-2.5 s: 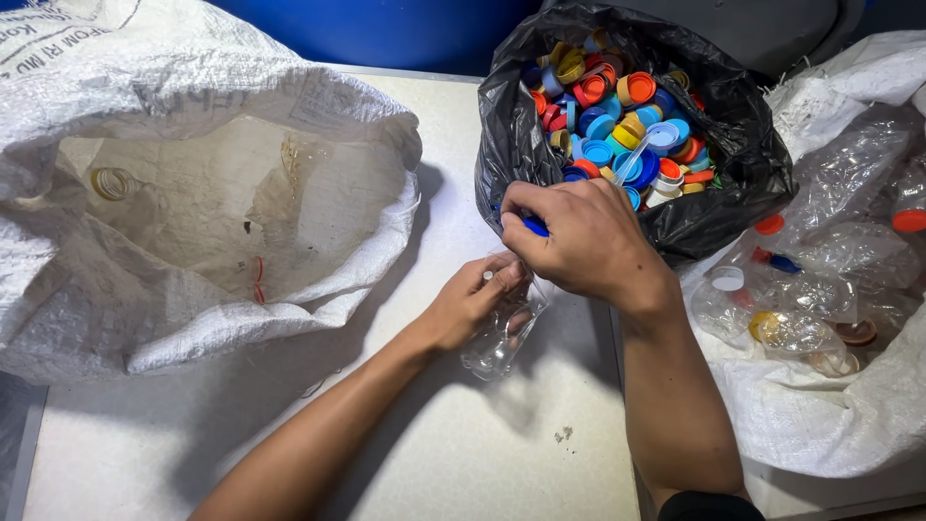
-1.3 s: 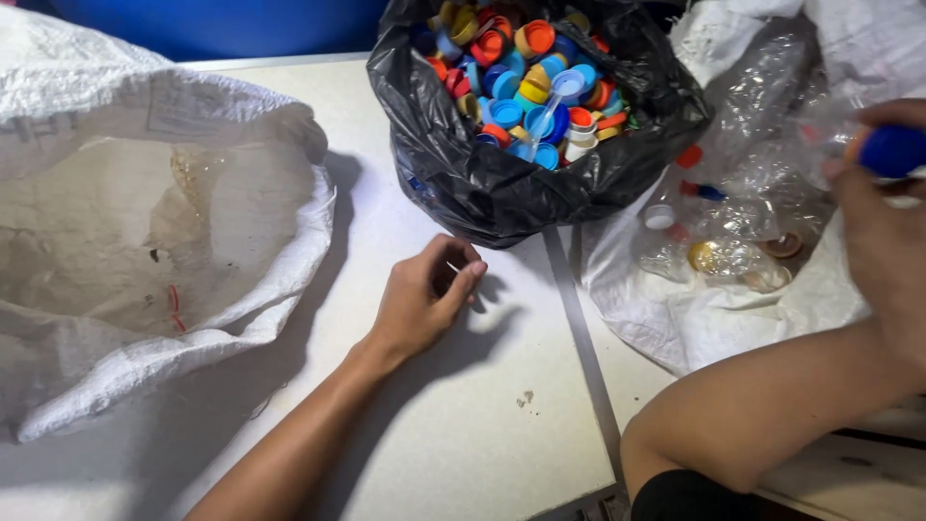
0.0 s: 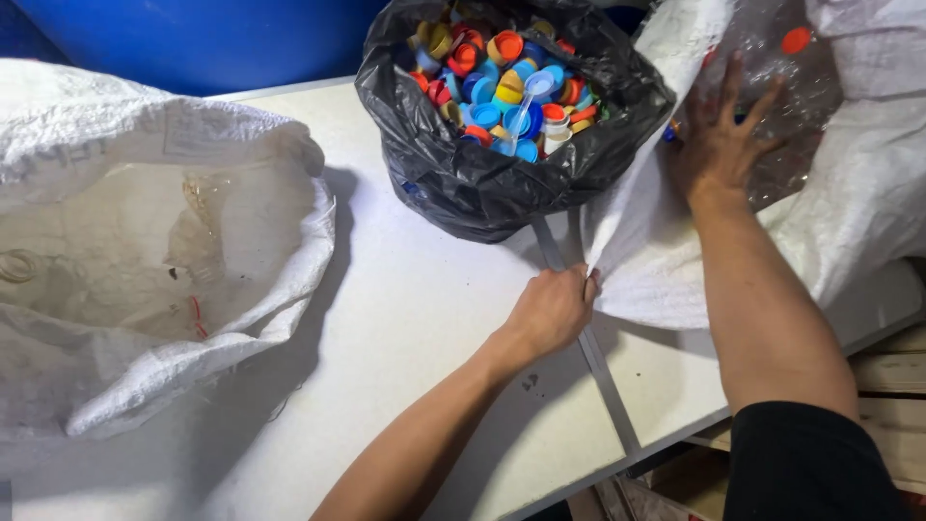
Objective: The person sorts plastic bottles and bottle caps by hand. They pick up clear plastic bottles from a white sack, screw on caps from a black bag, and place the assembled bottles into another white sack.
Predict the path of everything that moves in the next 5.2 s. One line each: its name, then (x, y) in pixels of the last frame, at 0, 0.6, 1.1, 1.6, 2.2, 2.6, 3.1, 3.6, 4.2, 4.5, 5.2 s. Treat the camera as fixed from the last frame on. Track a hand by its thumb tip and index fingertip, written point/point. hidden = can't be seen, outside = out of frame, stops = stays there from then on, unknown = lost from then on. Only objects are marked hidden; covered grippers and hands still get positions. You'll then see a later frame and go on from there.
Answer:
white woven sack of capped bottles: (781, 181) (777, 184) (750, 172) (652, 141) stops
small clear plastic bottle: hidden hidden hidden hidden hidden hidden (316, 208) (406, 258) (426, 272) (427, 276) (426, 282)
cream bottle cap: (556, 136) (556, 136) (556, 136) (556, 136) (556, 136) (556, 136) (556, 136) (556, 136) (556, 136) (556, 136) (565, 105)
left hand: (596, 273)/(582, 290) (592, 279)/(581, 293) (600, 273)/(574, 314) (463, 260)/(452, 287) (425, 241)/(421, 274) (430, 244)/(424, 259) (405, 242)/(415, 251) (386, 236)/(423, 239) (410, 247)/(438, 262) (416, 254)/(440, 263) (406, 247)/(439, 277)
right hand: (660, 131)/(689, 78) (694, 135)/(714, 71) (650, 159)/(670, 115) (452, 165)/(444, 87) (146, 262)/(112, 250) (230, 306)/(164, 273) (318, 225)/(326, 207) (403, 276)/(419, 260) (533, 136)/(548, 88) (510, 110)/(511, 55) (534, 120)/(532, 70)

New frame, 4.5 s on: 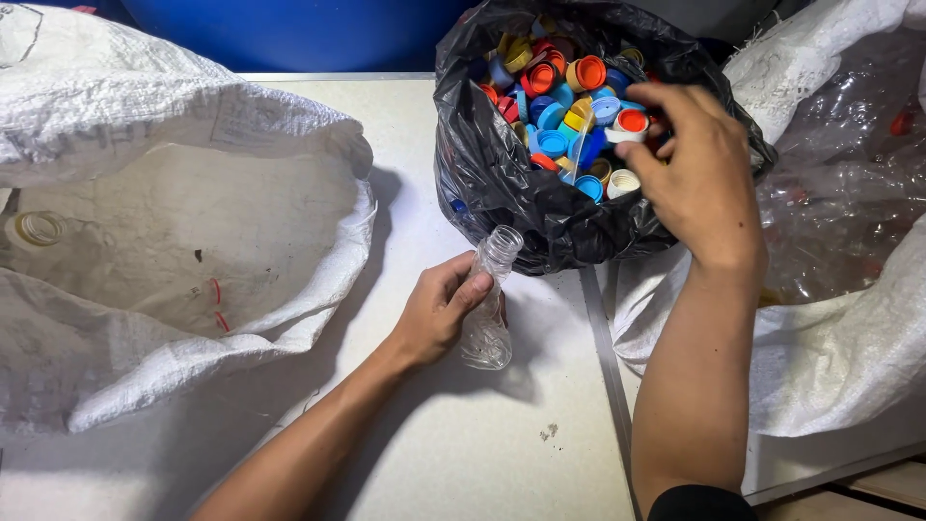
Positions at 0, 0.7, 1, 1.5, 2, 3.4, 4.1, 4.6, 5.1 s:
black plastic bag of colorful caps: (586, 133) (586, 133) (586, 133) (586, 133) (586, 133) (556, 144) (567, 132) stops
cream bottle cap: (624, 184) (661, 146) (665, 136) hidden hidden hidden hidden hidden hidden
white bottle cap: hidden hidden hidden hidden hidden hidden (496, 49) (605, 138) (521, 262)
left hand: (486, 278)/(501, 287) (475, 267)/(497, 301) (485, 275)/(499, 303) (488, 276)/(499, 305) (487, 282)/(503, 266) (478, 287)/(489, 276) (476, 287)/(489, 274) (481, 284)/(492, 271) (479, 276)/(494, 266)
right hand: (617, 147)/(631, 90) (644, 165)/(655, 112) (663, 153)/(650, 110) (573, 174)/(581, 116) (545, 190)/(539, 143) (467, 32)/(480, 12) (506, 74)/(513, 32) (591, 168)/(595, 110) (542, 283)/(509, 240)

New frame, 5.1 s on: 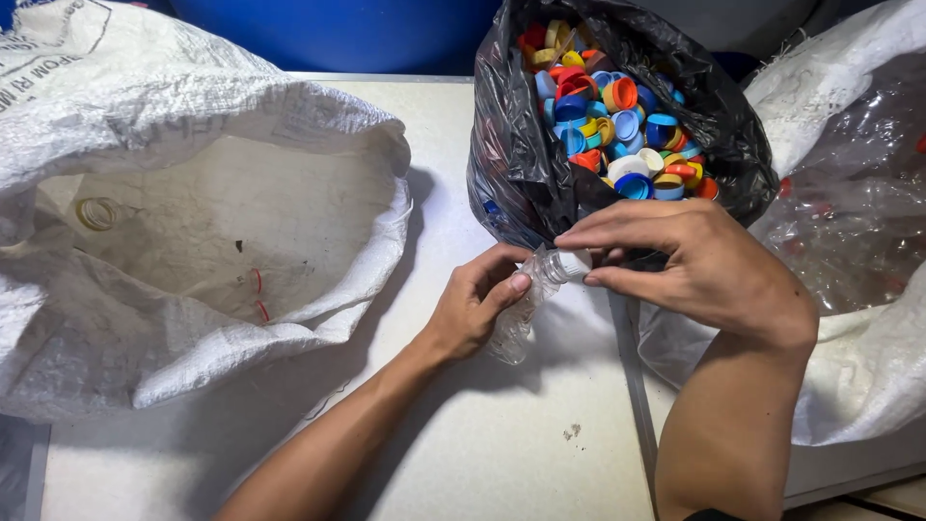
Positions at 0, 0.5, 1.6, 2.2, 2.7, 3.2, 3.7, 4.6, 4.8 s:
black plastic bag of colorful caps: (615, 137) (615, 137) (615, 137) (612, 149) (606, 148) (646, 155) (614, 156) (663, 176) (677, 161)
white bottle cap: (573, 265) (551, 254) hidden hidden hidden hidden hidden hidden hidden
left hand: (524, 277)/(535, 268) (516, 273)/(522, 275) (549, 120)/(492, 80) (546, 32)/(501, 1) outside/(470, 14) (605, 85)/(650, 29) outside (743, 80)/(732, 67) (623, 216)/(595, 175)
right hand: (593, 286)/(563, 243) (533, 254)/(575, 259) (747, 201)/(785, 161) (638, 272)/(701, 118) (637, 277)/(703, 123) (723, 151)/(750, 89) (691, 167)/(775, 102) (867, 141)/(885, 117) (721, 194)/(719, 161)

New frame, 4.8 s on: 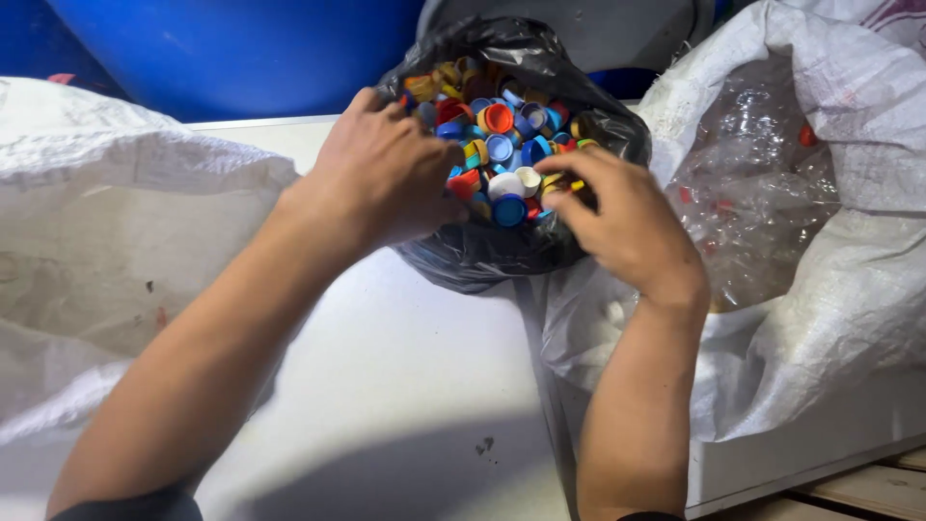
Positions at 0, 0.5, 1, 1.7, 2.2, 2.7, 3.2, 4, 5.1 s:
black plastic bag of colorful caps: (509, 159) (492, 168) stops
wide white bottle cap: (505, 188) (505, 188) hidden hidden hidden hidden (399, 150) (499, 196) (499, 196)
left hand: (468, 214)/(441, 180) (404, 292)/(385, 249) (394, 315)/(403, 265) (390, 304)/(388, 260) (374, 298)/(373, 259) (371, 300)/(370, 260) (375, 300)/(370, 262) (380, 293)/(370, 255) (314, 306)/(386, 285)
right hand: (552, 184)/(547, 155) (498, 265)/(510, 166) (474, 230)/(404, 195) (388, 142)/(381, 123) (423, 213)/(430, 190) (420, 236)/(435, 205) (336, 154)/(345, 133) (108, 341)/(99, 301) (501, 228)/(507, 190)

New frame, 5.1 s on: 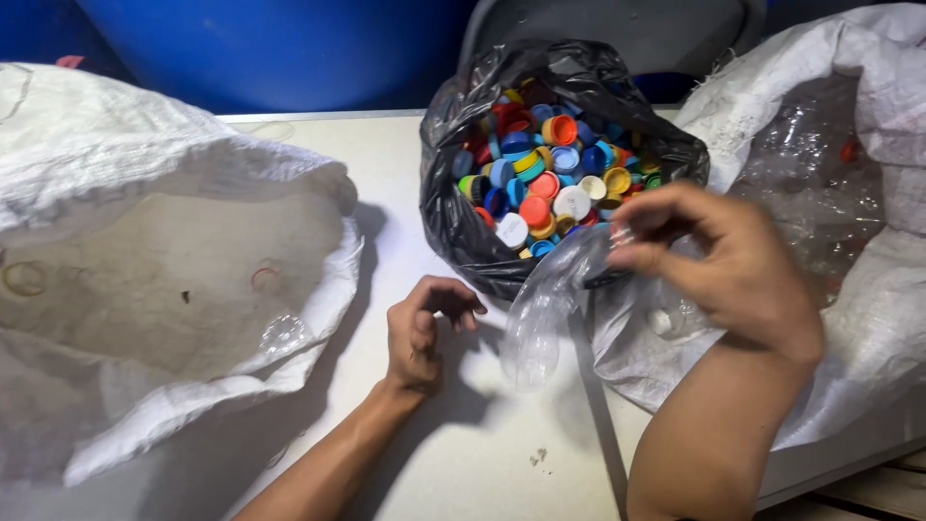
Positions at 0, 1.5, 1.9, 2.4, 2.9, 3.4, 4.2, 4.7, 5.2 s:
crumpled clear bottle with red neck ring: (550, 301) (495, 360) (495, 364) (496, 365) (492, 367) (491, 368) (494, 370) (490, 372) (486, 358)
red-orange bottle cap: hidden (587, 187) (592, 174) (592, 197) (500, 278) (507, 295) (509, 301) (495, 292) (479, 285)
left hand: (416, 318)/(465, 294) (497, 322)/(498, 303) (500, 327)/(502, 307) (499, 327)/(499, 305) (498, 329)/(497, 305) (499, 333)/(498, 308) (501, 338)/(498, 307) (493, 334)/(490, 284) (484, 326)/(467, 286)
right hand: (620, 249)/(622, 211) (581, 193)/(603, 181) (575, 193)/(597, 163) (565, 208)/(571, 191) (508, 279)/(502, 261) (520, 317)/(512, 290) (503, 322)/(491, 288) (467, 291)/(468, 280) (448, 272)/(464, 266)

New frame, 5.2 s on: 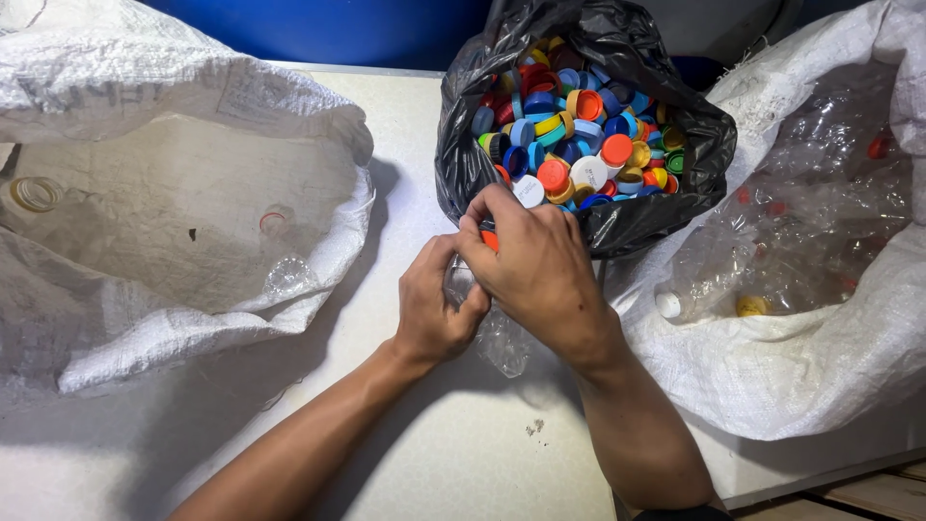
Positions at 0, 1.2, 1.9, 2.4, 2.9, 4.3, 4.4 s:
crumpled clear bottle with red neck ring: (492, 316) (792, 209) (772, 234) stops
red-orange bottle cap: (489, 240) (731, 192) stops
small clear bottle with red neck ring: (284, 256) (284, 256) (284, 256) (279, 260) (477, 164) (473, 275) (472, 275)
left hand: (490, 285)/(474, 245) (484, 270)/(490, 252) (500, 266)/(495, 272) (503, 274)/(496, 284) (449, 256)/(477, 265) (482, 259)/(484, 250) (482, 259)/(484, 252)
right hand: (458, 223)/(475, 220) (749, 184)/(757, 168) (238, 333)/(231, 267) (250, 316)/(270, 272) (448, 268)/(446, 201) (634, 143)/(642, 117) (635, 143)/(640, 117)

